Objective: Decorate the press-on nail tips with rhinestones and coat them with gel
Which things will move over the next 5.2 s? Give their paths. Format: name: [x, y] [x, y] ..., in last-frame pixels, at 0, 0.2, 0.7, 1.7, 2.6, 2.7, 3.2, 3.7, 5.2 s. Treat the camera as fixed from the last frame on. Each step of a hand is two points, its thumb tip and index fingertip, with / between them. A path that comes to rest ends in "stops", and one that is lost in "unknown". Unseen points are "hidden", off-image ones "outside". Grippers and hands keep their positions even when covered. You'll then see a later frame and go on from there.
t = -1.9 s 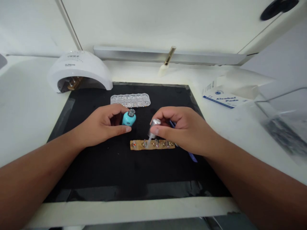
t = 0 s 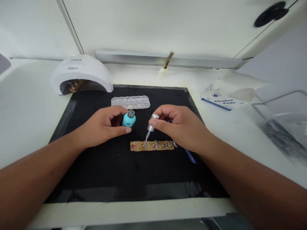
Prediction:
silver brush cap: [152, 124] [154, 125] [154, 123] [159, 120] [160, 96] [158, 96] [153, 98] [149, 101] [142, 102]
left hand: [132, 129]/[130, 121] [132, 129]/[130, 122] [131, 129]/[130, 122] [132, 129]/[129, 122] [132, 123]/[133, 115] [131, 124]/[132, 116] [132, 127]/[133, 118] [130, 126]/[130, 119] [129, 128]/[128, 121]
right hand: [148, 120]/[153, 125] [149, 120]/[154, 126] [148, 119]/[155, 125] [153, 114]/[158, 121] [157, 93]/[156, 96] [155, 93]/[155, 97] [152, 98]/[149, 97] [147, 100]/[146, 100] [139, 100]/[140, 104]

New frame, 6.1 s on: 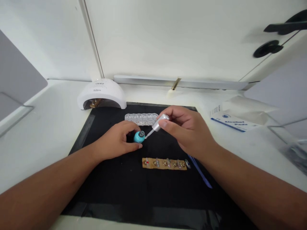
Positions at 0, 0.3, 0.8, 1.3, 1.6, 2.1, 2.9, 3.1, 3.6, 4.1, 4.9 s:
silver brush cap: [160, 123] [162, 130] [157, 145] [151, 147] [151, 144] stops
right hand: [156, 119]/[159, 124] [157, 125]/[162, 132] [154, 141]/[157, 145] [147, 146]/[153, 151] [147, 142]/[153, 147] [148, 139]/[154, 144] stops

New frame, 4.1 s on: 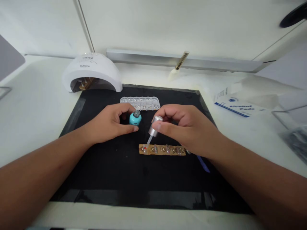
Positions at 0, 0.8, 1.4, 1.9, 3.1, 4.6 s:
silver brush cap: [155, 127] [154, 127] [155, 127] [153, 134] [153, 127] [151, 128]
right hand: [150, 122]/[157, 128] [149, 123]/[156, 129] [148, 124]/[157, 129] [146, 131]/[153, 135] [146, 123]/[154, 129] [144, 127]/[154, 132]

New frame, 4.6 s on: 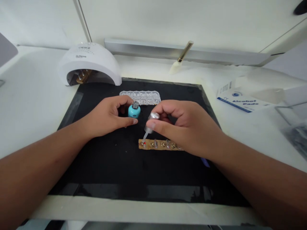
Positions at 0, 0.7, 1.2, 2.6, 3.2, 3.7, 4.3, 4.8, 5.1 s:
right hand: [145, 121]/[155, 126] [144, 124]/[153, 128] [146, 120]/[155, 127] [145, 116]/[153, 124] stops

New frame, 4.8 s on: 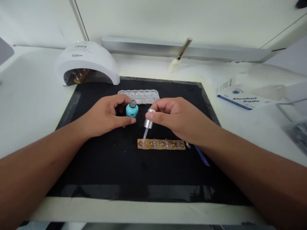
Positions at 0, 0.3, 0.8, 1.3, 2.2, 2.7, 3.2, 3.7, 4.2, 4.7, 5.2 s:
turquoise gel bottle: [132, 110] [132, 110] [132, 110] [132, 110] [132, 110] [132, 110] [132, 110] [132, 110] [133, 112] [140, 117] [140, 116]
left hand: [136, 120]/[131, 113] [135, 120]/[131, 113] [136, 120]/[131, 113] [136, 121]/[131, 113] [135, 120]/[131, 113] [136, 120]/[131, 112] [135, 120]/[131, 113] [136, 120]/[131, 112] [135, 121]/[135, 113] [139, 123]/[141, 115] [140, 124]/[141, 114]
right hand: [143, 114]/[152, 122] [143, 114]/[153, 122] [144, 112]/[154, 121] [143, 113]/[153, 121] [143, 112]/[154, 121] [142, 114]/[151, 122] [144, 112]/[155, 121] [144, 111]/[155, 121] [149, 103]/[158, 113] [179, 75]/[178, 83] [158, 93]/[161, 97]

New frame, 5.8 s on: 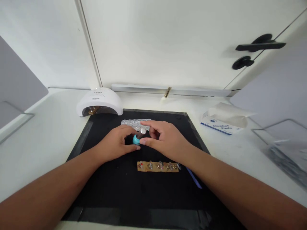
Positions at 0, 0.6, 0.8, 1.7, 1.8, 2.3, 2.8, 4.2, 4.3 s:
turquoise gel bottle: [137, 140] [155, 117] [162, 111] stops
silver brush cap: [141, 134] [165, 109] [171, 104] stops
tan holder strip with nail tips: [93, 111] [93, 111] [93, 111] [93, 111] [93, 110] [93, 110] hidden [89, 126] [89, 131]
left hand: [138, 145]/[138, 138] [155, 124]/[151, 119] [164, 113]/[160, 110] [136, 107]/[133, 100] [111, 110]/[107, 104] [94, 117]/[88, 115] [95, 115]/[90, 112] [81, 137]/[76, 135] [79, 141]/[75, 139]
right hand: [140, 138]/[137, 126] [214, 130]/[207, 118] [212, 134]/[208, 127] [205, 130]/[198, 124] [200, 131]/[193, 127] [196, 130]/[190, 128] [192, 129]/[187, 127] stops

